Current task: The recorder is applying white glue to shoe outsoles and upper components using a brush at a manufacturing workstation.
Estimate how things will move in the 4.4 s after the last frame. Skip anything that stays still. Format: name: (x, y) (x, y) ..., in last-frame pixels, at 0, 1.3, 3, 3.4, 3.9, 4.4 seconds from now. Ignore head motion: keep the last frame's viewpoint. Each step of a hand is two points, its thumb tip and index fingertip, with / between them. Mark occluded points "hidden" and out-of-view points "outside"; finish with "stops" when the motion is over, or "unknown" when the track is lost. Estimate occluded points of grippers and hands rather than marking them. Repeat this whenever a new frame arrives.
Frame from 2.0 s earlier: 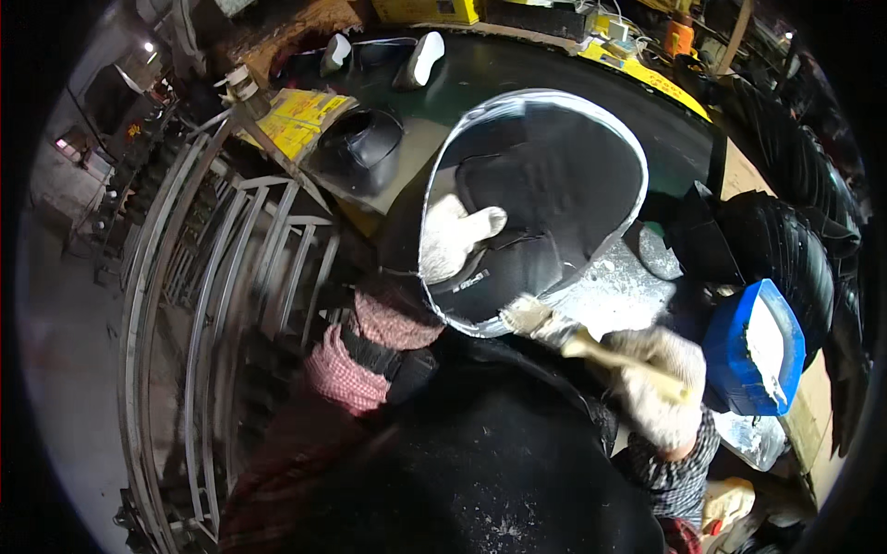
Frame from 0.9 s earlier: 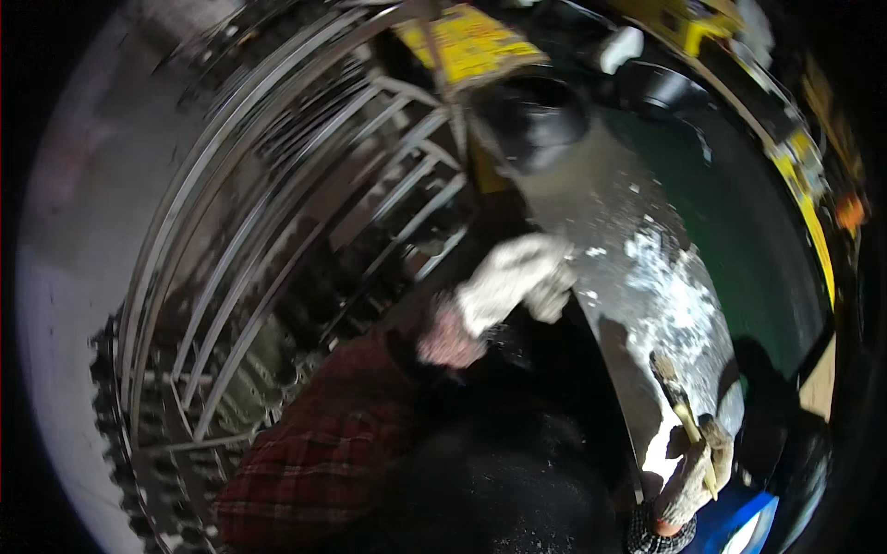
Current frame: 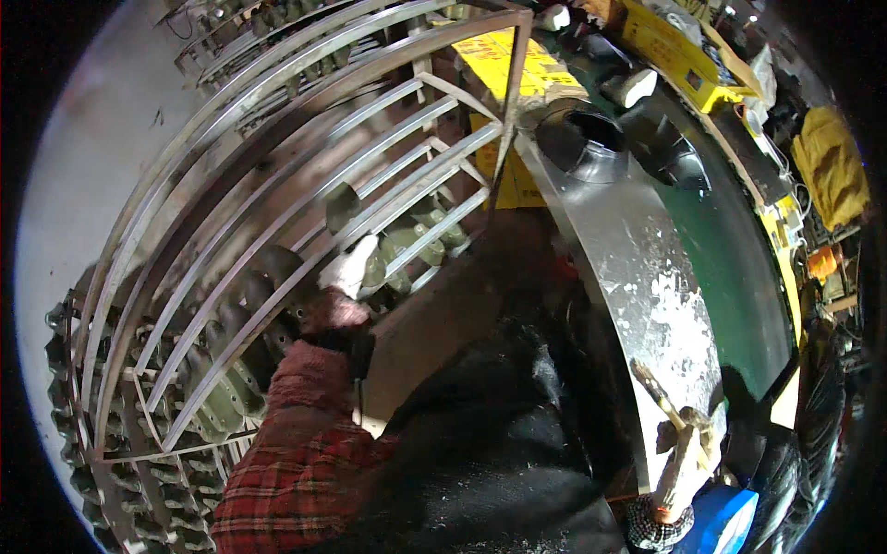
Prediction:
wooden-handled glue brush: (668, 407) (734, 537) (657, 431) (721, 364) (676, 361) (706, 480)
black shoe upper: (582, 141) (582, 141) (582, 141) (582, 141) (582, 141) (612, 153)
green shoe last with white sole: (346, 219) (689, 408) (621, 360) (607, 356) (612, 335) (727, 197)
left hand: (373, 247)/(353, 249) (615, 379)/(634, 374) (573, 336)/(596, 357) (545, 324)/(573, 350) (551, 304)/(582, 330) (641, 174)/(630, 122)
right hand: (694, 425)/(687, 417) (740, 546)/(741, 543) (666, 459)/(660, 444) (736, 380)/(731, 368) (665, 398)/(678, 380) (708, 514)/(715, 500)

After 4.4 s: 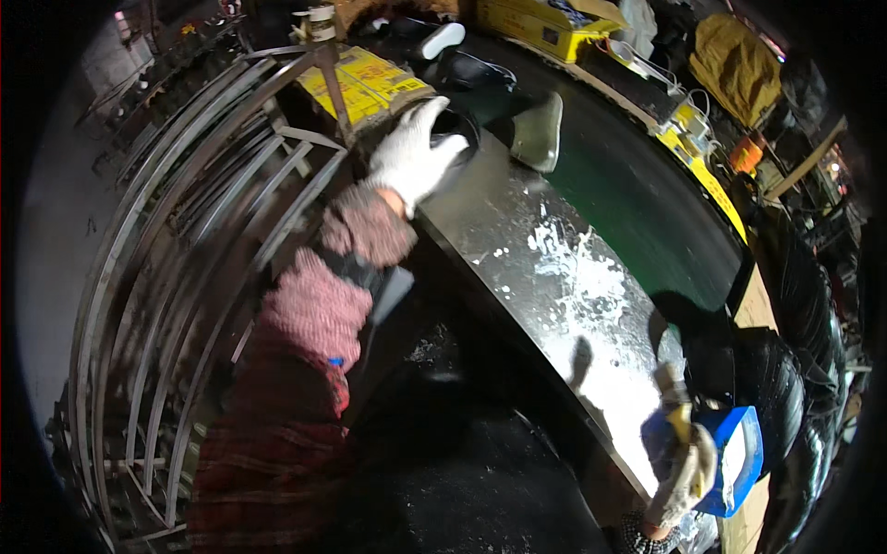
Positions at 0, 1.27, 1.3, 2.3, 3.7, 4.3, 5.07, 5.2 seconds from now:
wooden-handled glue brush: (678, 413) (729, 413) (727, 397) (577, 426) (600, 383) (599, 398) (740, 473) (750, 484)
black shoe upper: (449, 136) (557, 309) (548, 309) (600, 293) (543, 120) stops
green shoe last with white sole: hidden hidden hidden hidden hidden (289, 290) (577, 349) (533, 332)
left hand: (463, 141)/(440, 100) (549, 315)/(552, 316) (556, 317)/(554, 325) (552, 290)/(543, 298) (299, 320)/(295, 309) (281, 291)/(302, 293) (528, 344)/(566, 351) (472, 323)/(501, 339)
right hand: (696, 447)/(701, 429) (727, 454)/(738, 435) (727, 437)/(736, 419) (579, 458)/(594, 434) (630, 387)/(619, 382) (626, 404)/(619, 400) (757, 469)/(748, 472) (761, 497)/(755, 494)

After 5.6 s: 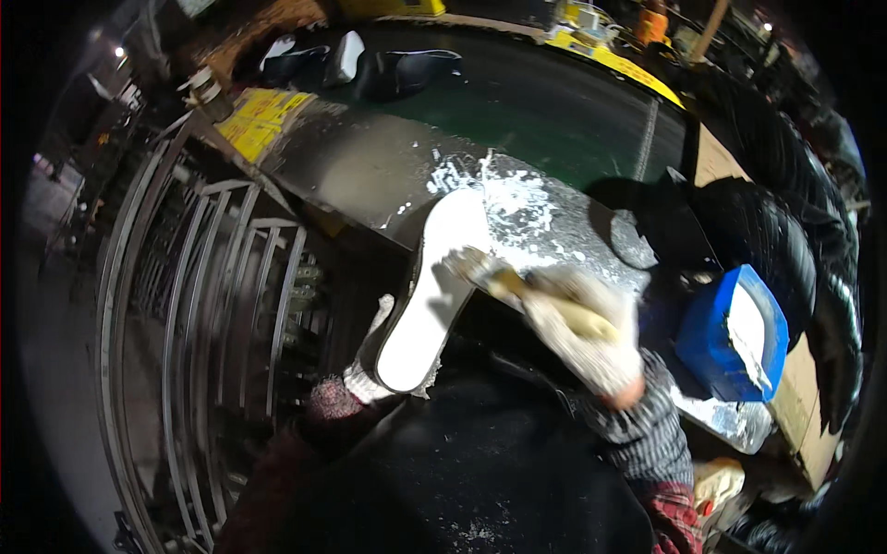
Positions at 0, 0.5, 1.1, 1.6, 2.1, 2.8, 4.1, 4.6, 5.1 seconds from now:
wooden-handled glue brush: (524, 292) (521, 169) (484, 356) (540, 194) (533, 278) (650, 329) (626, 311) stops
green shoe last with white sole: (430, 291) (426, 279) (421, 284) (394, 289) (412, 154) (382, 65) stops
left hand: (385, 295)/(443, 312) (391, 291)/(440, 300) (392, 287)/(438, 294) (379, 291)/(424, 297) (395, 185)/(423, 188) (489, 212)/(499, 219) (472, 234)/(492, 216) (466, 222)/(471, 245) (485, 266)/(499, 230)
right hand: (553, 293)/(559, 270) (528, 159)/(527, 167) (509, 368)/(506, 351) (557, 209)/(556, 192) (551, 318)/(550, 293) (660, 363)/(666, 342) (643, 342)/(648, 321) stops

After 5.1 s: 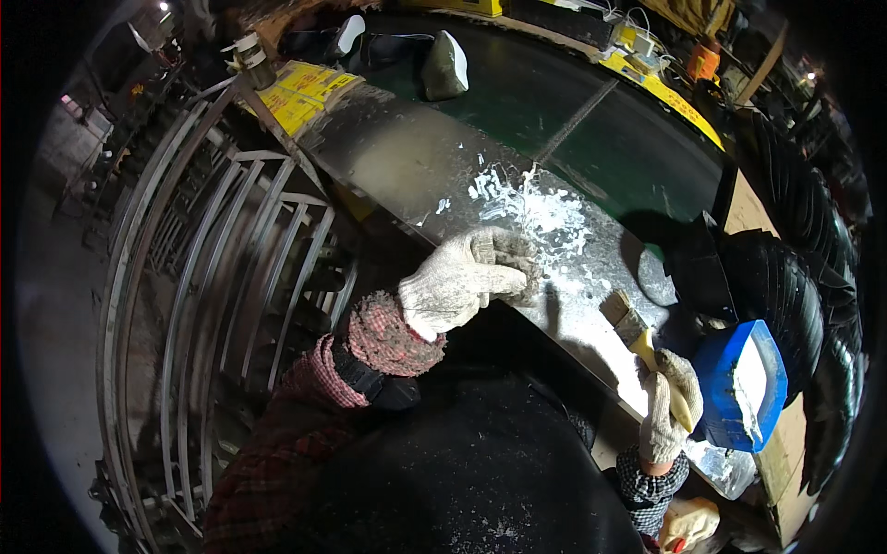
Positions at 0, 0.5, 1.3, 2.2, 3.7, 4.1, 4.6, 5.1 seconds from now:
wooden-handled glue brush: (644, 346) (645, 350) (645, 349) (642, 342) (621, 266) (695, 315) (589, 272) (647, 249)
left hand: (516, 281)/(534, 247) (493, 219)/(526, 225) (460, 197)/(519, 214) (492, 237)/(497, 245) (461, 206)/(553, 213) (445, 199)/(535, 201) (473, 215)/(554, 242) (440, 203)/(569, 226)
right hand: (654, 377)/(661, 359) (655, 379)/(660, 363) (656, 376)/(665, 357) (652, 370)/(663, 351) (558, 328)/(558, 322) (626, 328)/(653, 315) (542, 344)/(541, 325) (595, 292)/(606, 278)

